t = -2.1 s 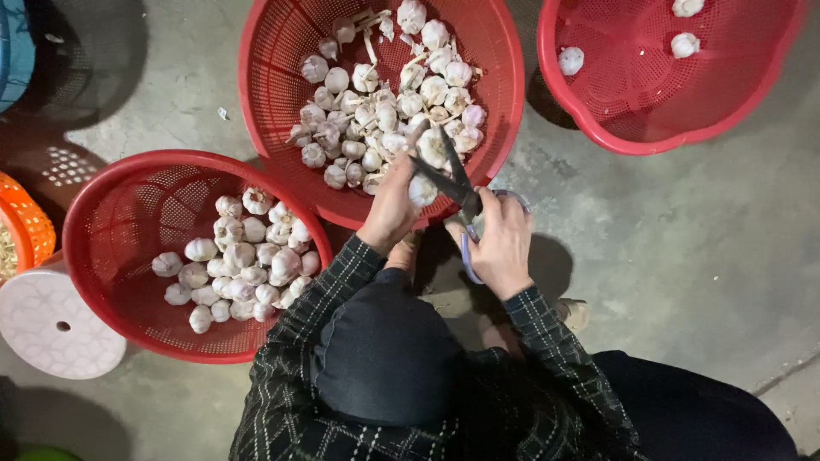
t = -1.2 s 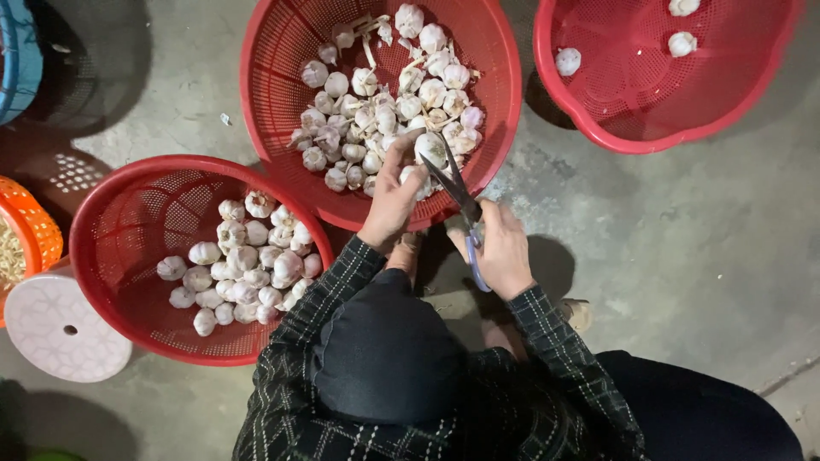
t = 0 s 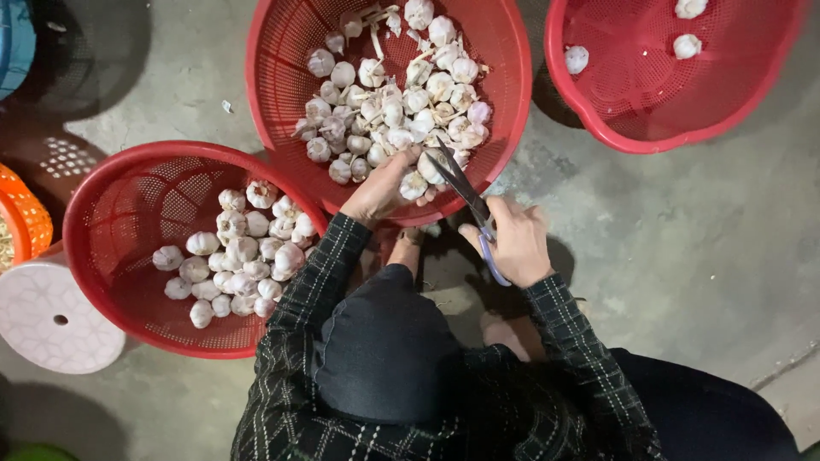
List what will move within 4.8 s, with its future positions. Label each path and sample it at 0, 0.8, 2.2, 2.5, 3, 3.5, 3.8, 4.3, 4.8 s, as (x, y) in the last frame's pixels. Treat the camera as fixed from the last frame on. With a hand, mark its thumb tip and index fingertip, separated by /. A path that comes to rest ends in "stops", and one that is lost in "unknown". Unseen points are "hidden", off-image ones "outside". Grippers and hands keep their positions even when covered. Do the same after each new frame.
scissors with purple handles: (478, 209) (478, 208) (554, 153) (531, 168) (508, 167) (510, 182) (507, 183) (504, 189) (487, 203)
small garlic bulb: (320, 63) (320, 63) (307, 61) (303, 97) (291, 192) hidden hidden hidden hidden
left hand: (414, 149)/(419, 154) (412, 159)/(435, 154) (314, 83)/(311, 64) (331, 91)/(339, 64) (290, 179)/(293, 165) (344, 182)/(354, 153) (402, 184)/(397, 116) (400, 114)/(407, 90) (412, 156)/(412, 123)
right hand: (461, 229)/(484, 206) (463, 226)/(480, 206) (548, 183)/(570, 135) (524, 193)/(541, 158) (500, 187)/(517, 156) (500, 203)/(515, 177) (495, 203)/(514, 182) (492, 208)/(504, 186) (478, 229)/(490, 193)

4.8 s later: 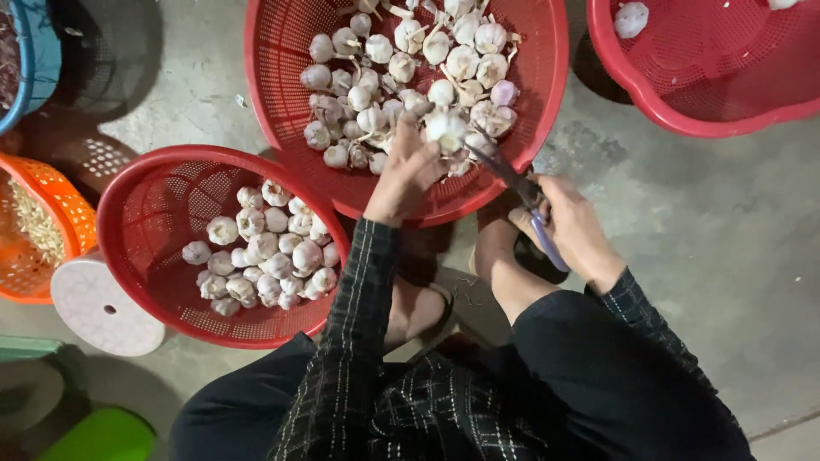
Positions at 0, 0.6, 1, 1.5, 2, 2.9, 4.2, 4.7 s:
scissors with purple handles: (525, 191) (518, 196) (502, 199) (502, 198) (502, 182) (536, 180) (510, 196) (507, 195)
white garlic bulb: (445, 131) (424, 155) (429, 166) (453, 172) (439, 206) (212, 198) hidden hidden
white garlic bulb: (463, 61) (463, 61) (463, 61) (463, 61) (463, 61) (457, 90) (441, 165) (441, 165)
left hand: (436, 147)/(439, 106) (395, 153)/(410, 131) (442, 189)/(412, 125) (467, 194)/(449, 151) (444, 221)/(446, 185) (456, 114)/(443, 65) (444, 177)/(417, 123) (452, 177)/(430, 151)
right hand: (514, 220)/(529, 179) (508, 224)/(520, 183) (500, 230)/(506, 183) (491, 227)/(504, 183) (479, 204)/(489, 183) (521, 205)/(541, 170) (512, 224)/(517, 183) (511, 221)/(513, 180)

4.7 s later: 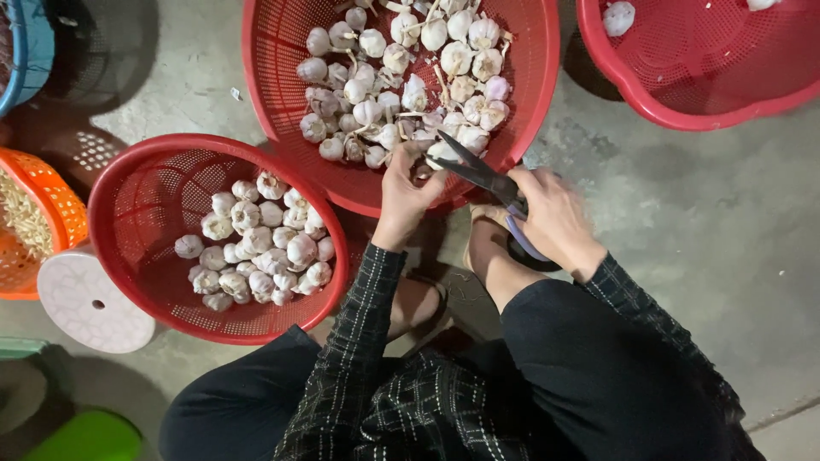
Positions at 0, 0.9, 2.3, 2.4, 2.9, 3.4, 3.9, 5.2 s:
scissors with purple handles: (504, 190) (551, 181) (508, 195) (511, 196) (517, 180) (506, 182) (493, 194) (563, 182)
white garlic bulb: (456, 59) (469, 67) (454, 178) (447, 184) (279, 201) hidden hidden hidden
white garlic bulb: hidden hidden hidden hidden (362, 90) (416, 129) (433, 163) hidden
left hand: (450, 170)/(429, 145) (475, 78)/(461, 46) (444, 184)/(452, 169) (445, 186)/(453, 165) (383, 120)/(391, 107) (400, 140)/(416, 100) (432, 168)/(432, 151) (480, 143)/(495, 114)
right hand: (508, 215)/(510, 174) (534, 197)/(555, 176) (514, 224)/(516, 187) (518, 221)/(521, 193) (507, 208)/(524, 176) (500, 209)/(513, 165) (495, 216)/(499, 186) (538, 195)/(562, 177)

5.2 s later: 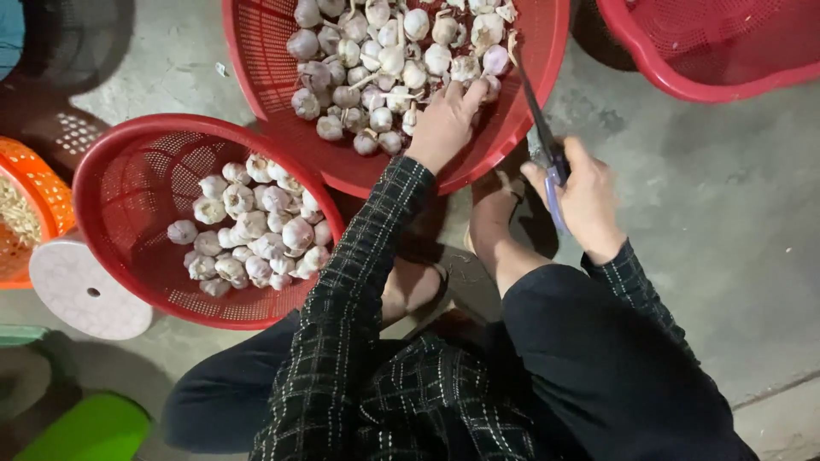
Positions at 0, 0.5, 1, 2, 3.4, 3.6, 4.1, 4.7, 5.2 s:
scissors with purple handles: (553, 156) (536, 157) (539, 152) (552, 145) (515, 177) (511, 186) (495, 181) (486, 136) (502, 163)
large round red basket of garlic: (396, 38) (396, 38) (389, 42) (373, 50) stops
large white garlic bulb: hidden hidden hidden hidden (433, 136) (441, 143) (433, 152) (451, 169) (415, 151)
left hand: (467, 117)/(482, 84) (462, 78)/(461, 45) unknown
right hand: (528, 171)/(552, 151) (524, 184)/(542, 155) (524, 178)/(542, 149) (518, 177)/(512, 159) (507, 210)/(519, 168) (506, 212)/(511, 181) (489, 202)/(493, 175) (467, 167)/(468, 155) (484, 183)/(493, 159)

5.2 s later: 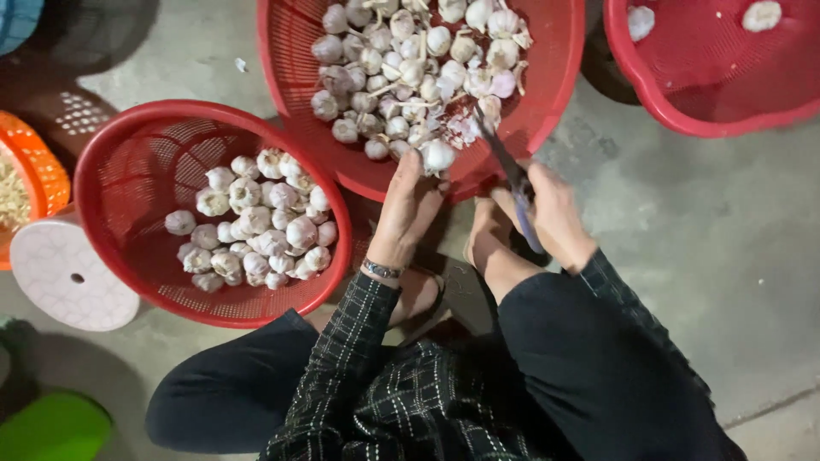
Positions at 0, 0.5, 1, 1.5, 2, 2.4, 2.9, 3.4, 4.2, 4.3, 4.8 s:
scissors with purple handles: (515, 177) (484, 181) (485, 188) (490, 170) (525, 142) (506, 158) (499, 162) (504, 133) (741, 78) (732, 81) (534, 154)
large white garlic bulb: (437, 156) (428, 142) (420, 156) (348, 177) hidden hidden hidden hidden hidden hidden hidden
white garlic bulb: hidden hidden hidden hidden hidden (437, 120) (457, 142) (495, 161) (754, 51) (744, 59) outside
white garlic bulb: hidden hidden hidden hidden hidden hidden hidden hidden hidden (497, 85) (471, 97)
left hand: (416, 151)/(434, 137) (412, 153)/(410, 127) (412, 157)/(406, 144) (357, 179)/(342, 164) (376, 128)/(371, 122) (431, 143)/(424, 106) (449, 157)/(440, 125) (478, 183)/(479, 143) (499, 69)/(504, 53) (503, 81)/(498, 70) (467, 106)/(469, 72)
right hand: (497, 194)/(507, 172) (481, 209)/(492, 166) (479, 213)/(484, 177) (491, 197)/(501, 167) (520, 174)/(529, 133) (509, 188)/(514, 140) (479, 179)/(503, 162) (485, 158)/(481, 162) (708, 71)/(712, 68) (702, 75)/(710, 68) (524, 179)/(542, 140)

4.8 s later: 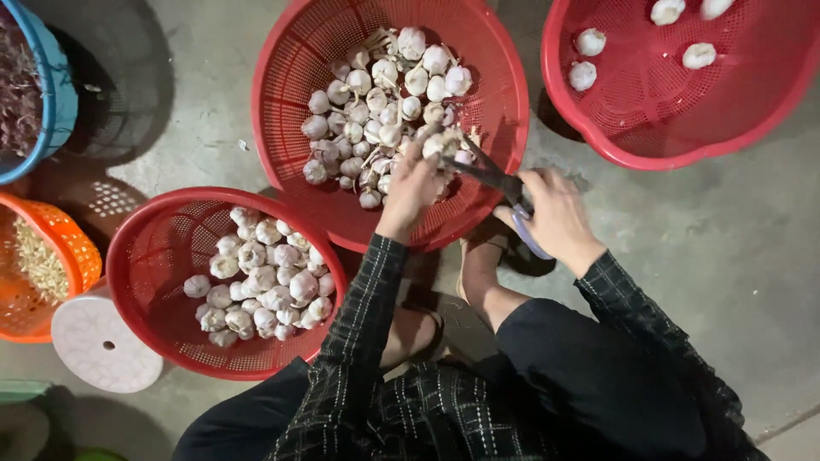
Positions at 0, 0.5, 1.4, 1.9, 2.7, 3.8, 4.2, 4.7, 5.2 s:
scissors with purple handles: (510, 187) (501, 181) (655, 124) (520, 182) (487, 172) (682, 117) (540, 166) (503, 180) (539, 167)
white garlic bulb: (439, 145) (452, 172) (692, 83) (656, 90) stops
white garlic bulb: (457, 81) (457, 81) (448, 105) (440, 124) (448, 185) (640, 51) stops
white garlic bulb: (436, 59) (436, 59) (436, 59) (436, 59) (436, 59) (432, 51) (445, 100) (449, 151) hidden
left hand: (437, 153)/(437, 123) (453, 175)/(456, 147) (451, 87)/(459, 66) (421, 122)/(439, 105) (438, 176)/(449, 156) (418, 59)/(424, 38) (449, 92)/(451, 82) (450, 150)/(448, 129) (409, 62)/(402, 40)
right hand: (504, 210)/(516, 173) (477, 200)/(500, 191) (615, 140)/(640, 111) (509, 208)/(529, 171) (458, 197)/(473, 162) (652, 125)/(656, 104) (527, 190)/(548, 161) (503, 205)/(513, 177) (513, 183)/(544, 178)

